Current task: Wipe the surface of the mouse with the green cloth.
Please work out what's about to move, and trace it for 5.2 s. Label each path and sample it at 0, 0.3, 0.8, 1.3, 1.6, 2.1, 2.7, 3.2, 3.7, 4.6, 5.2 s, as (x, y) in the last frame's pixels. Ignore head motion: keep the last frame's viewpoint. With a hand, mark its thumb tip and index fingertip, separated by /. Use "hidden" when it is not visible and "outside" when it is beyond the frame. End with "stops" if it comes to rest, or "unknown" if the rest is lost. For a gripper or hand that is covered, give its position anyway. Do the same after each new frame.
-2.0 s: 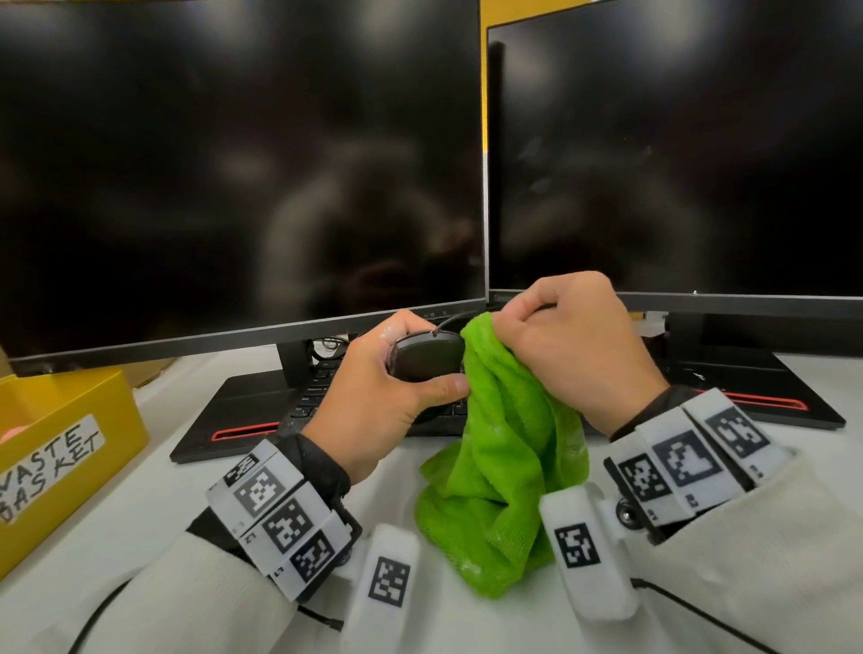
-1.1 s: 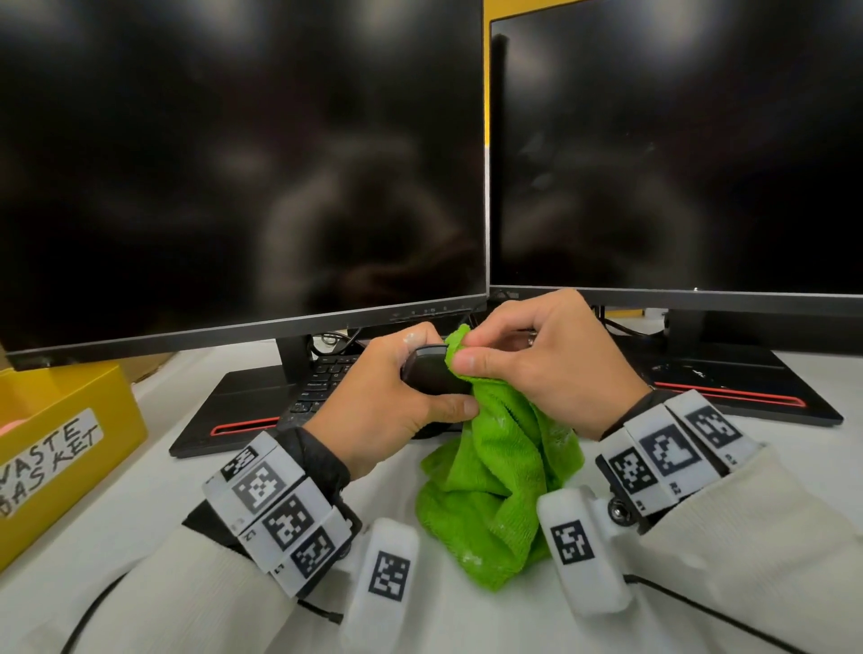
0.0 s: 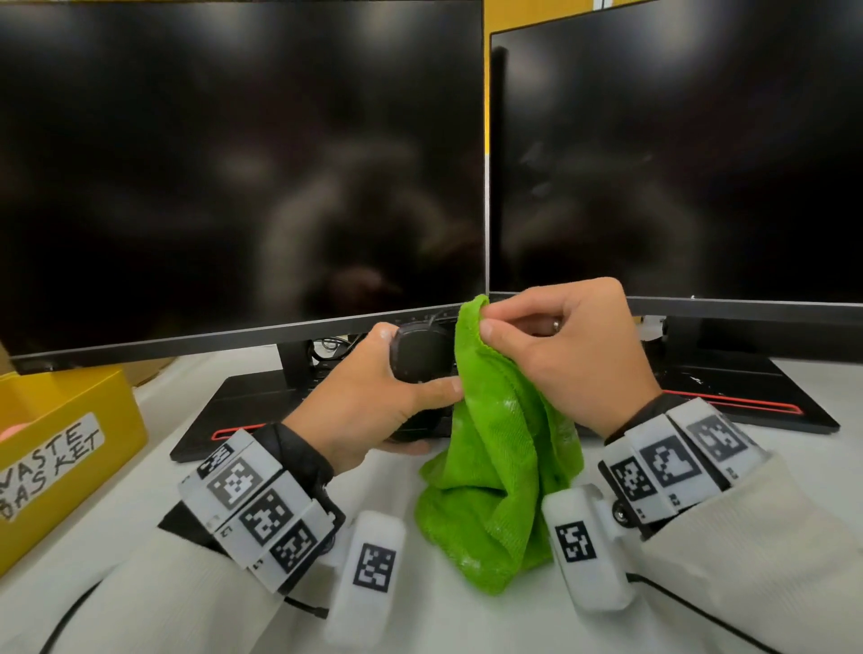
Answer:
black wired mouse: (425, 353) (431, 348) (435, 336) (460, 348) (454, 347) (452, 346) (454, 354) (453, 341) (453, 363) (429, 332) (425, 331)
green cloth: (499, 452) (496, 452) (500, 425) (500, 445) (490, 447) (491, 446) (495, 448) (494, 449) (503, 449) (508, 412) (539, 401)
left hand: (468, 383)/(441, 349) (475, 389)/(463, 390) (479, 387)/(428, 343) (480, 399)/(472, 347) (477, 392)/(479, 344) (479, 399)/(479, 334) (481, 405)/(482, 329) (476, 399)/(478, 326) (473, 442)/(469, 304) (451, 410)/(435, 280) (457, 400)/(427, 283)
right hand: (483, 323)/(481, 314) (484, 320)/(478, 316) (510, 282)/(488, 352) (499, 304)/(498, 352) (483, 362)/(470, 340) (471, 361)/(474, 345) (474, 343)/(480, 349) (472, 378)/(470, 330) (491, 300)/(467, 336) (521, 295)/(551, 282) (565, 291)/(564, 297)

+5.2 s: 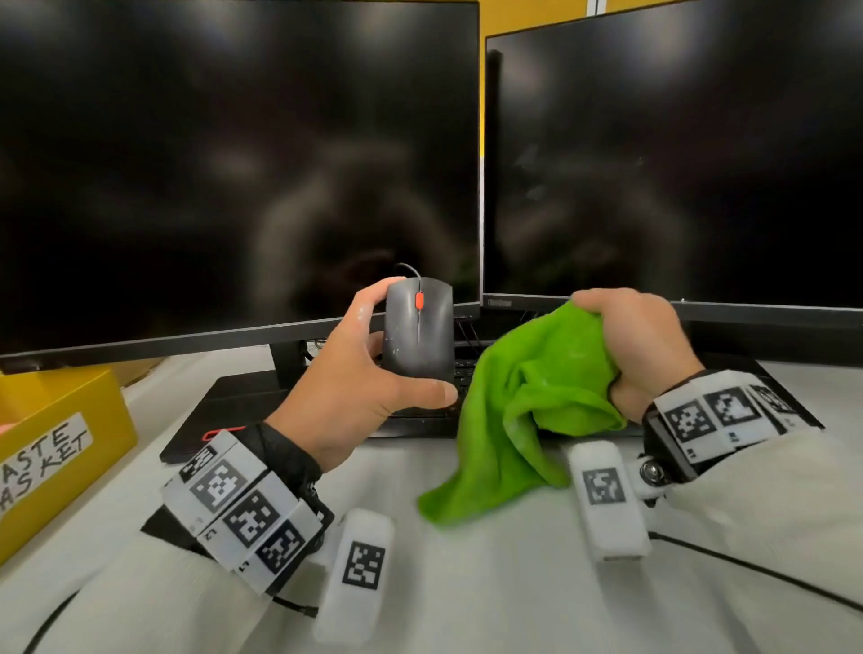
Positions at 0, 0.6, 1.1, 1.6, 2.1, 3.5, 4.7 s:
black wired mouse: (419, 332) (440, 336) (445, 356) (444, 361) (444, 362) (445, 363) (441, 352)
green cloth: (533, 402) (504, 414) (493, 416) (485, 429) (489, 428) (479, 425) (482, 433)
left hand: (451, 401)/(422, 284) (484, 415)/(436, 284) (478, 439)/(459, 291) (478, 444)/(466, 298) (473, 444)/(469, 301) (485, 439)/(478, 309) (466, 440)/(458, 293)
right hand: (559, 294)/(558, 299) (485, 371)/(468, 345) (479, 335)/(467, 339) (476, 331)/(466, 338) (486, 320)/(471, 335) (486, 316)/(477, 331) (462, 335)/(451, 346)

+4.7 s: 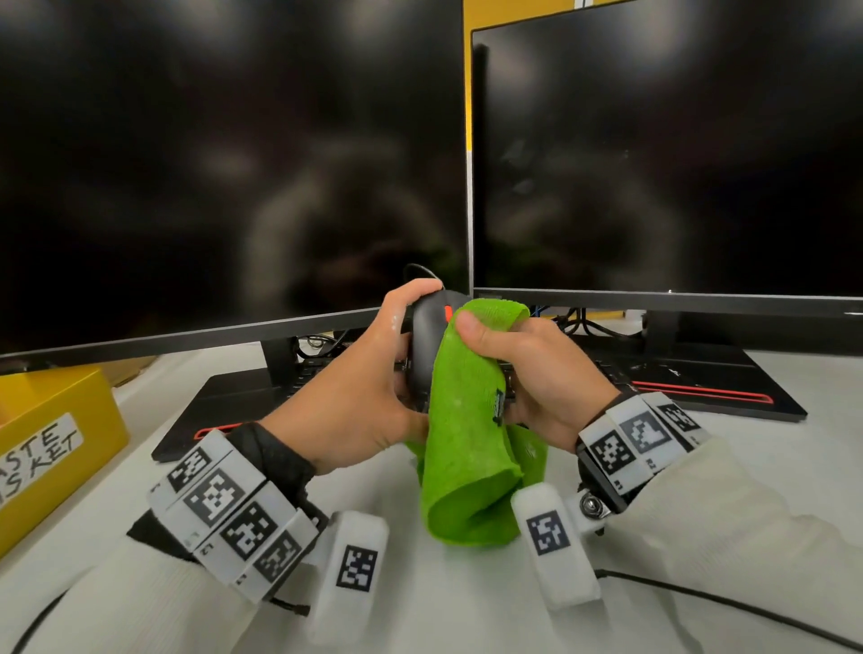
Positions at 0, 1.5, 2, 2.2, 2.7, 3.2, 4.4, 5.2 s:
black wired mouse: (430, 345) (425, 337) (427, 338) (425, 338) (424, 338) (421, 340) (436, 351) (423, 391)
green cloth: (472, 425) (462, 439) (461, 439) (468, 439) (462, 439) (472, 440) (478, 415) (478, 416)
left hand: (456, 432)/(446, 286) (440, 396)/(409, 286) (439, 403)/(413, 296) (440, 405)/(404, 292) (437, 404)/(407, 300) (445, 418)/(413, 294) (465, 425)/(463, 299) (448, 420)/(486, 332)
right hand: (451, 328)/(440, 340) (433, 360)/(439, 356) (428, 383)/(438, 368) (440, 379)/(447, 366) (434, 383)/(445, 368) (457, 368)/(464, 367) (443, 378)/(456, 305) (456, 340)/(460, 324)

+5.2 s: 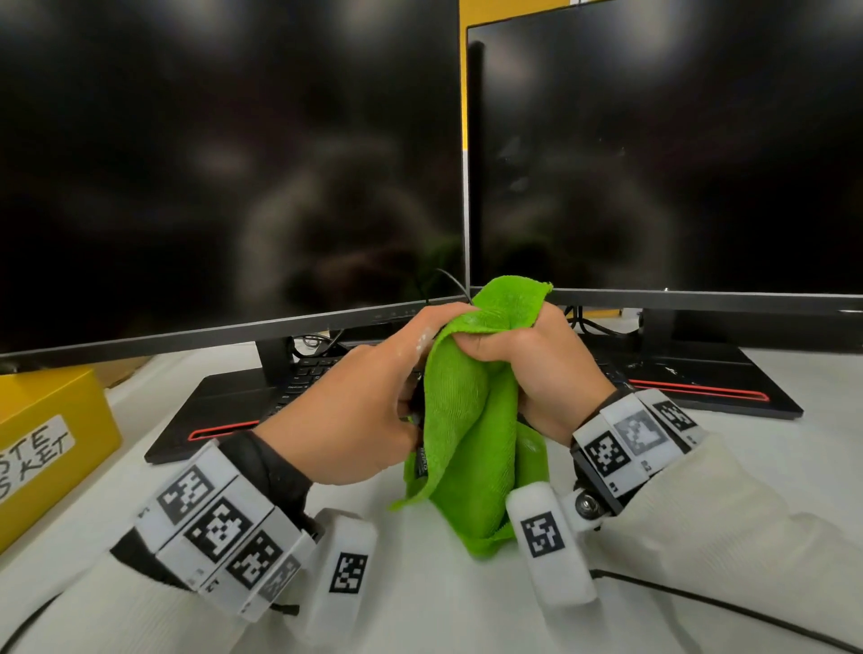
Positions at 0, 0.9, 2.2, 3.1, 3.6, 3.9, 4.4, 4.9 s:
black wired mouse: (419, 391) (469, 339) (484, 317) (476, 347) (425, 340) (441, 370) stops
green cloth: (475, 415) (486, 386) (476, 384) (494, 403) (492, 382) (491, 404) (485, 408) (479, 412)
left hand: (444, 420)/(482, 331) (477, 376)/(420, 305) (436, 352)/(410, 324) (441, 336)/(442, 333) (433, 344)/(430, 348) (468, 384)/(454, 374) (463, 397)/(450, 374) (459, 393)/(448, 357)
right hand: (452, 339)/(456, 323) (514, 301)/(513, 306) (501, 348)/(490, 295) (509, 376)/(487, 303) (500, 317)/(483, 298) (468, 321)/(465, 319) (472, 336)/(468, 327) (485, 351)/(468, 327)

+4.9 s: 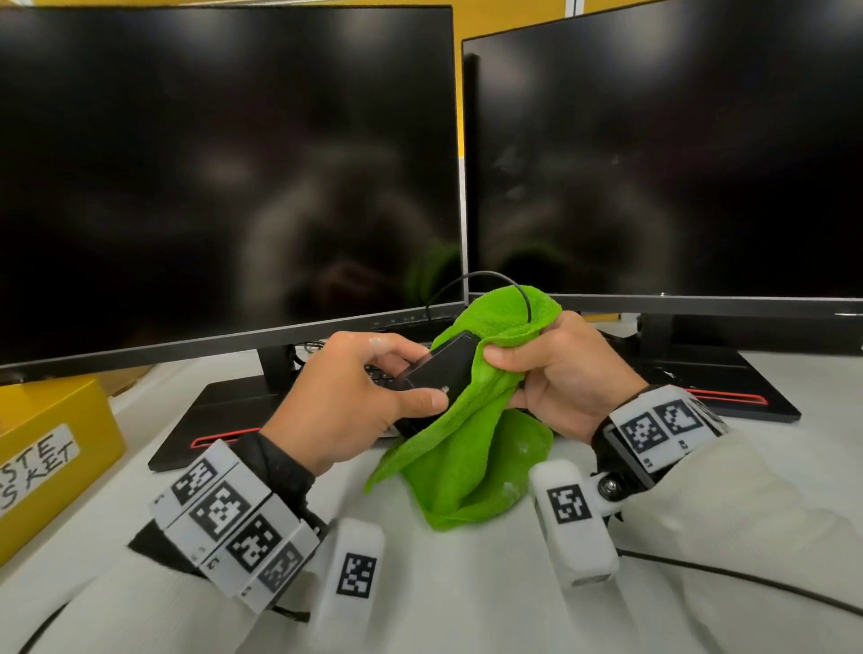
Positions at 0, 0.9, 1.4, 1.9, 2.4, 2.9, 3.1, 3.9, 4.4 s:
black wired mouse: (440, 380) (430, 355) (427, 367) (433, 374) (409, 337) (418, 322) (454, 322) (463, 305) (488, 302)
green cloth: (477, 418) (475, 393) (459, 426) (466, 426) (450, 409) (443, 405) (456, 423) (459, 388) (442, 364)
left hand: (457, 399)/(446, 363) (437, 371)/(425, 355) (451, 387)/(432, 367) (464, 397)/(442, 375) (416, 335)/(408, 344) (399, 337)/(411, 317) (429, 354)/(442, 331) (428, 401)/(408, 388) (412, 346)/(384, 316)
right hand: (482, 358)/(466, 333) (476, 335)/(477, 307) (450, 338)/(450, 336) (453, 330)/(456, 335) (456, 344)/(438, 326) (450, 356)/(429, 335) (442, 355)/(437, 328) (462, 376)/(451, 326) (475, 348)/(469, 328)

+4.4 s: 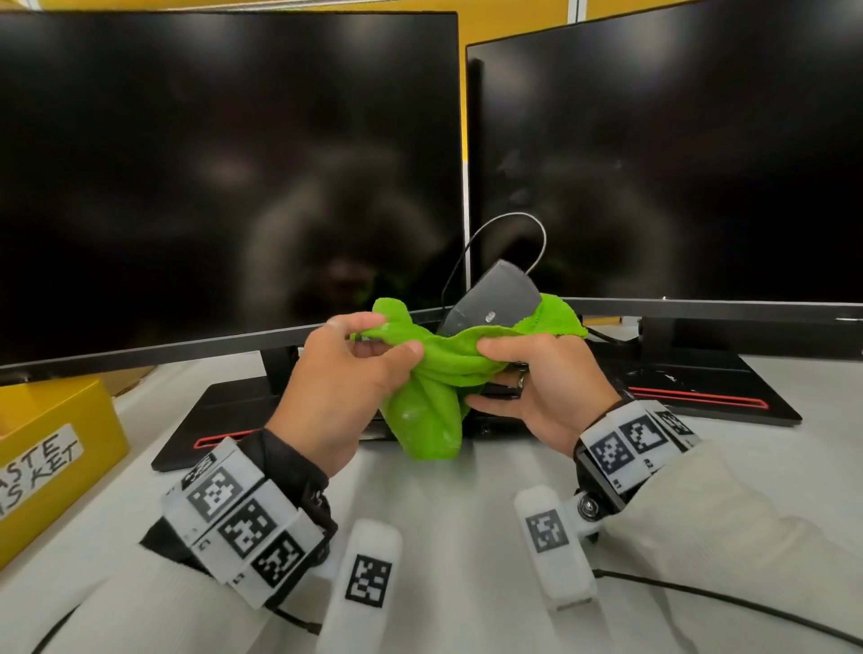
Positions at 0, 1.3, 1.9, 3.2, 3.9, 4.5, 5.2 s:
black wired mouse: (491, 305) (462, 318) (440, 305) (484, 309) (478, 304) (486, 293) (516, 285)
green cloth: (445, 367) (434, 395) (432, 432) (460, 409) (455, 418) (460, 394) (477, 372)
left hand: (415, 348)/(388, 318) (425, 329)/(418, 304) (432, 316)/(413, 374) (509, 346)/(462, 331) (480, 313)/(452, 342) (427, 290)/(440, 345) (441, 329)/(437, 291)
right hand: (478, 351)/(472, 331) (444, 369)/(439, 312) (462, 303)/(444, 336) (498, 312)/(491, 314) (498, 329)/(480, 321) (510, 315)/(492, 313) (540, 306)/(524, 292)

